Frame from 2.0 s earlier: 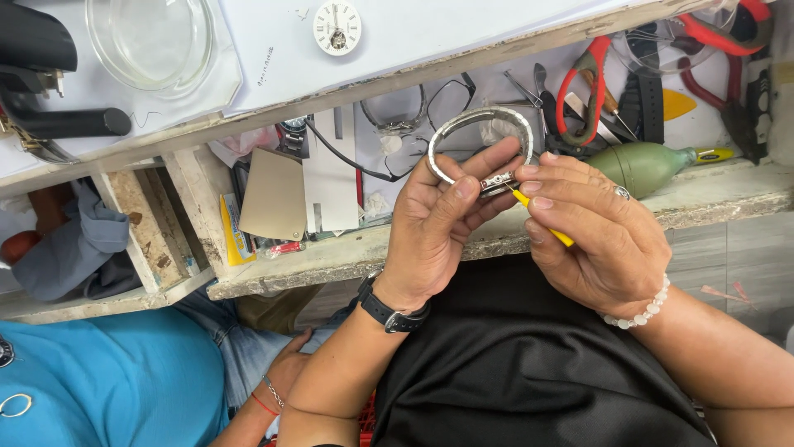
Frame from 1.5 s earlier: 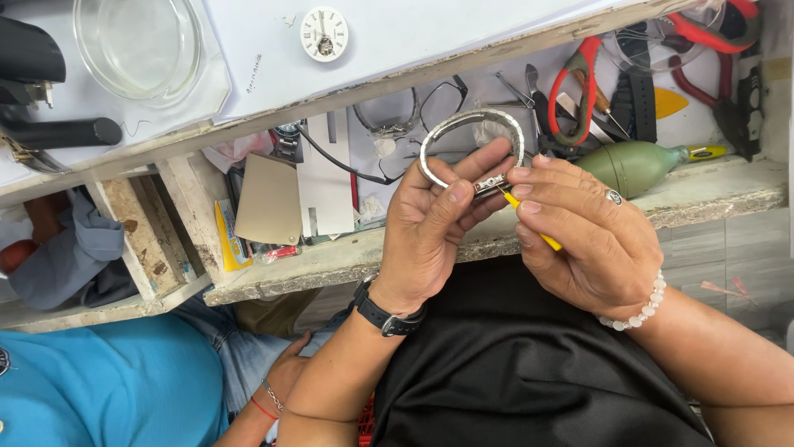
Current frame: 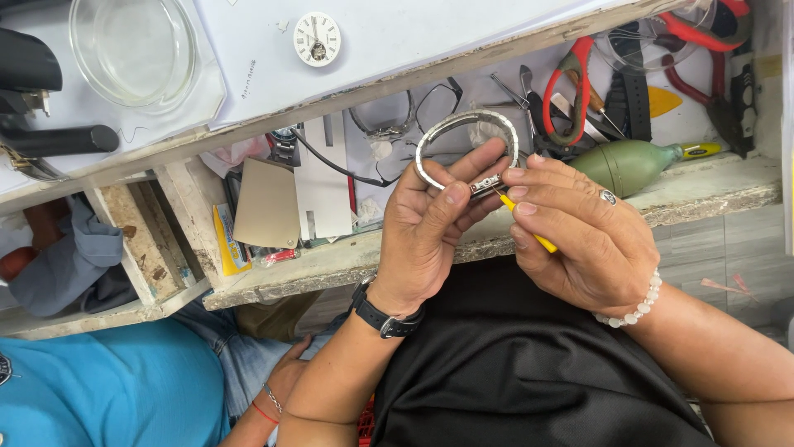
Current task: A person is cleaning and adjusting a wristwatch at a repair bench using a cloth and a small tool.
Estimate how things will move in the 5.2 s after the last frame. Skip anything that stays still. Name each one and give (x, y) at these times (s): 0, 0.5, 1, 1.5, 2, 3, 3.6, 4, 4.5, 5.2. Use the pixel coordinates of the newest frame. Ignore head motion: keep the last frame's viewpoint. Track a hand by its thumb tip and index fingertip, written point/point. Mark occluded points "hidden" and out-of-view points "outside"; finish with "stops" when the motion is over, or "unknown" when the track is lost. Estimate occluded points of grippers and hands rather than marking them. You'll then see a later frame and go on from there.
silver metal bracelet watch: (468, 154) (469, 154) (468, 153) (469, 155) (470, 155) (469, 153) (472, 152) (476, 155) (479, 169) (477, 171)
yellow-handled fine-tip tool: (526, 220) (526, 219) (526, 217) (527, 220) (528, 222) (525, 220) (528, 219) outside outside outside
left hand: (463, 189)/(451, 197) (463, 189)/(451, 196) (463, 189)/(451, 195) (463, 188)/(451, 194) (465, 189)/(453, 194) (465, 188)/(453, 194) (470, 187)/(458, 194) (478, 193)/(464, 196) (493, 220)/(473, 209) (495, 222)/(476, 210)
right hand: (523, 228)/(521, 210) (522, 226)/(523, 209) (523, 225)/(524, 207) (523, 228)/(523, 210) (522, 227)/(524, 210) (519, 225)/(520, 209) (526, 224)/(530, 208) outside outside outside

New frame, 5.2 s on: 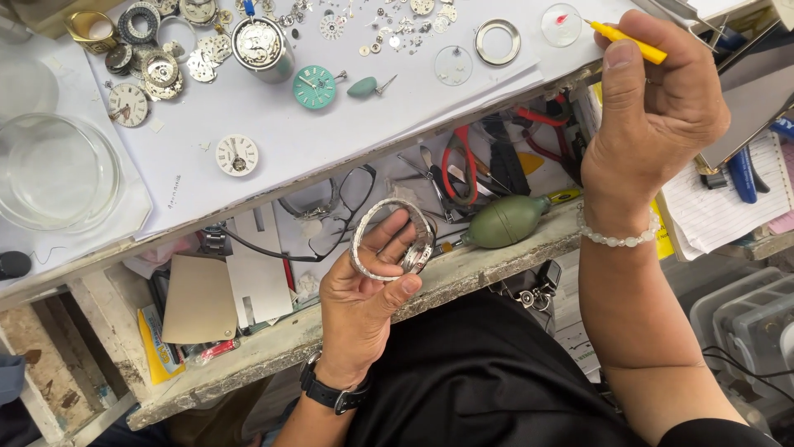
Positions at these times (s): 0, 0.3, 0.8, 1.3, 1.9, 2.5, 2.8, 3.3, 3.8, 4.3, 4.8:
yellow-handled fine-tip tool: (627, 42) (627, 43) (600, 49) (622, 47) (477, 235) (461, 284) (458, 281) stops
right hand: (625, 39)/(633, 22) (626, 38)/(632, 24) (601, 49)/(599, 39) (624, 45)/(628, 36) (478, 238)/(472, 230) (464, 295)/(461, 283) (459, 288)/(458, 278) (452, 284)/(454, 276) stops

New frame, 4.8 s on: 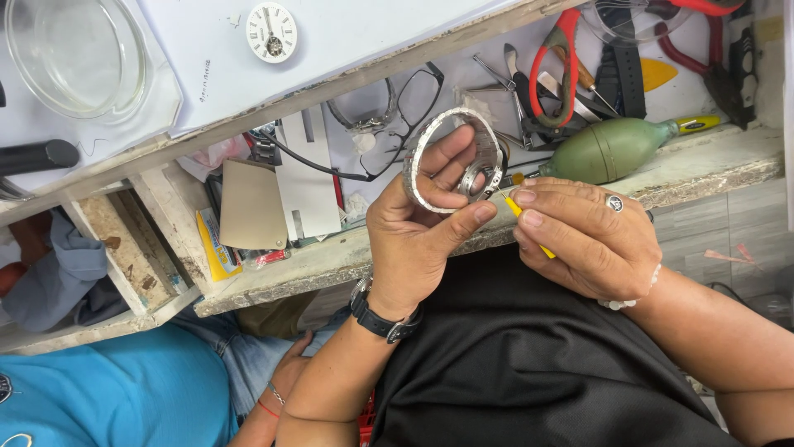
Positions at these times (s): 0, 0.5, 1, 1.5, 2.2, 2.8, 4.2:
yellow-handled fine-tip tool: (528, 226) (528, 227) (528, 227) (528, 225) (531, 224) outside outside
right hand: (523, 230)/(527, 218) (522, 232)/(526, 218) (519, 230)/(528, 218) (519, 230)/(528, 216) (522, 228)/(531, 216) (783, 84)/outside outside

